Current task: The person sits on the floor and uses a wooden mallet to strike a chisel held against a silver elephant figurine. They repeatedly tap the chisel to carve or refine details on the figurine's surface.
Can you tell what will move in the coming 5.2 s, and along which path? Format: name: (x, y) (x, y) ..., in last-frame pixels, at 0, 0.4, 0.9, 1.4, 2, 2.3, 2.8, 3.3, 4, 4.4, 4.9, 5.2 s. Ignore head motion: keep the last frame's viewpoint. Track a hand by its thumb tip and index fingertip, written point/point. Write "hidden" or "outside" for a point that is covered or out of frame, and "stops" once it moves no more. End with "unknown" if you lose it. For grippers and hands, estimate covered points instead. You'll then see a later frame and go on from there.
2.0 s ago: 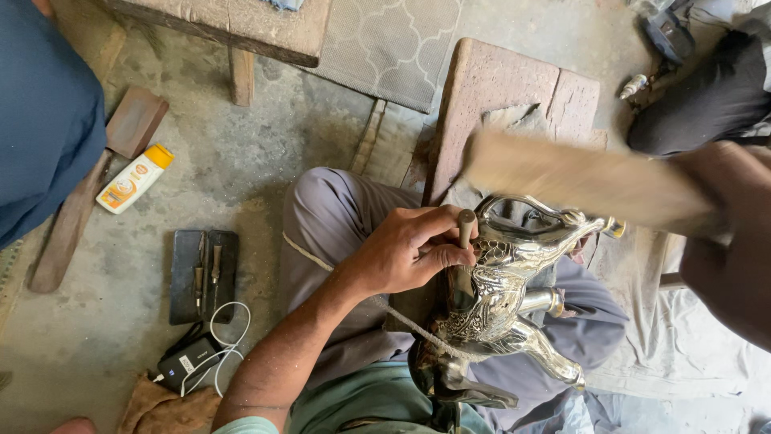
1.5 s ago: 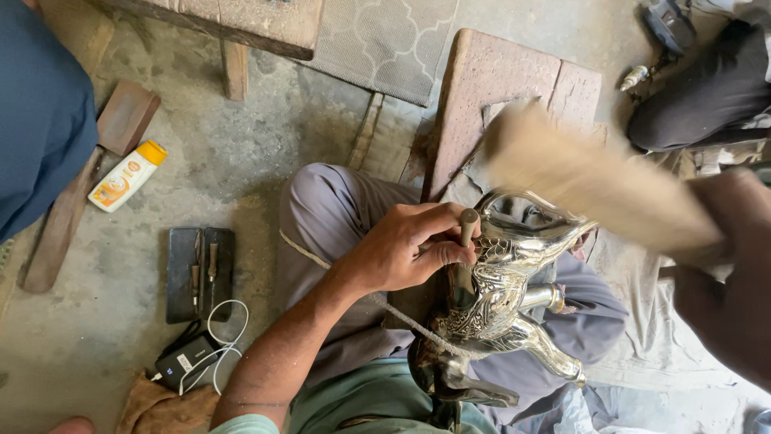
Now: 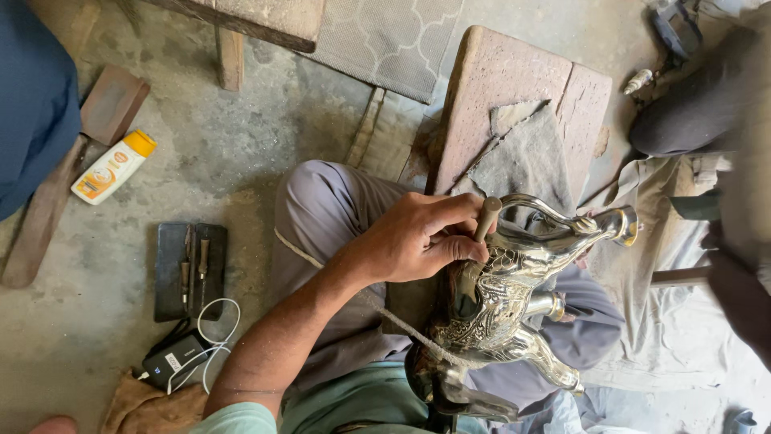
flat wooden mallet: (754, 169) (690, 153) (688, 155) (661, 154) (611, 140) (702, 93) (534, 155) (561, 139) (608, 81) (572, 91) (554, 153) (555, 133)
small chisel: (483, 229) (484, 227) (489, 228) (486, 225) (469, 212) (475, 215) (472, 207) (478, 199) stops
left hand: (486, 257)/(485, 229) (486, 256)/(482, 230) (490, 260)/(489, 233) (489, 257)/(490, 231) (474, 234)/(483, 210) (485, 244)/(487, 218) (482, 232)/(487, 212) (485, 231)/(489, 206) (489, 230)/(495, 204) stops
right hand: (692, 264)/(700, 233) (697, 256)/(703, 232) (684, 243)/(690, 225) (683, 237)/(687, 222) (662, 232)/(662, 227) (624, 188)/(635, 181) (615, 221)/(631, 188) (626, 200)/(625, 175) (647, 185)/(631, 167) (645, 173)/(636, 148) (646, 169)/(636, 139) (641, 165)/(640, 140)

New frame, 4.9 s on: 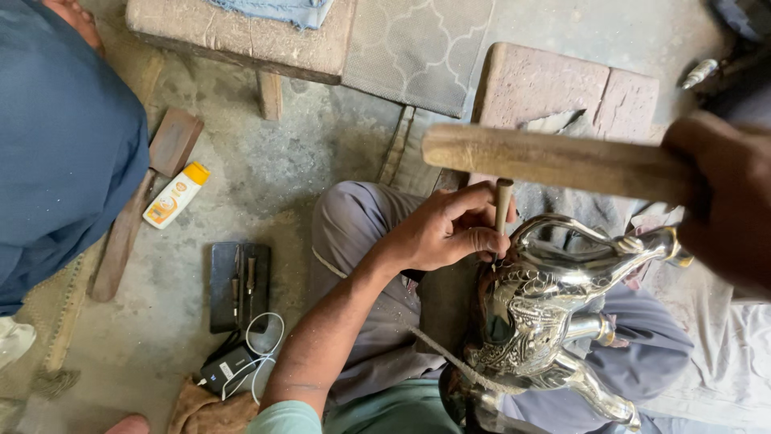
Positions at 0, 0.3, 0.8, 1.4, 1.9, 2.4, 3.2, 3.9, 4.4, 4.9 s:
flat wooden mallet: (578, 164) (577, 144) (770, 304) (711, 358) outside (587, 248) (537, 226) (538, 215) (609, 244) (549, 195)
small chisel: (501, 218) (501, 217) (366, 261) (434, 256) (464, 258) (462, 254) (464, 254) (465, 252) (468, 252) (468, 242)
left hand: (503, 246)/(513, 219) (506, 243)/(516, 218) (382, 274)/(376, 256) (451, 268)/(433, 224) (477, 264)/(464, 239) (474, 256)/(461, 243) (480, 261)/(469, 248) (480, 259)/(469, 244) (482, 257)/(475, 237) (478, 250)/(472, 229)
right hand: (685, 178)/(671, 146) (677, 175)/(674, 149) (687, 346)/(705, 356) (634, 361)/(638, 363) (742, 340)/outside (542, 240)/(567, 244) (598, 244)/(611, 222) (609, 223)/(605, 204) (595, 214)/(603, 203) (643, 187)/(625, 170)

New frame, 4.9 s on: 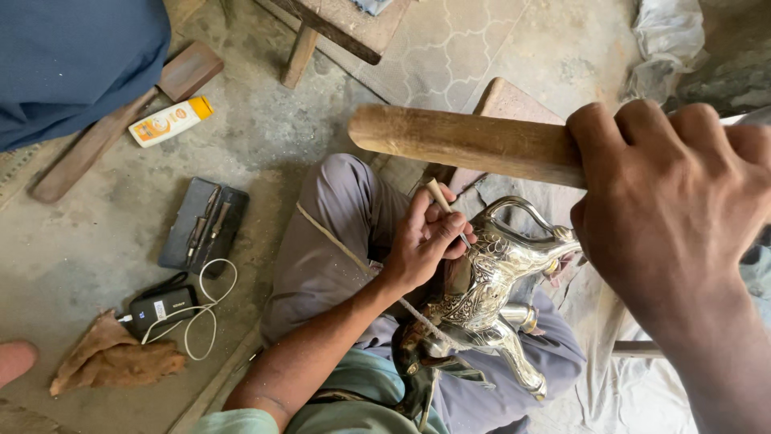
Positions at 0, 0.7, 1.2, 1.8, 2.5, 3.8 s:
flat wooden mallet: (542, 151) (523, 138) (649, 151) (591, 164) (551, 200) (557, 213)
small chisel: (449, 213) (441, 213) (482, 197) (491, 209) (486, 214) (475, 218)
left hand: (457, 219)/(454, 205) (452, 217)/(443, 209) (490, 220)/(494, 191) (495, 234)/(490, 211) (490, 235)/(500, 198) (478, 236)/(477, 223)
right hand: (603, 151)/(596, 135) (535, 133)/(533, 122) (626, 237)/(667, 212) (615, 229)/(631, 198) (617, 234)/(622, 213) (620, 250)/(622, 223)

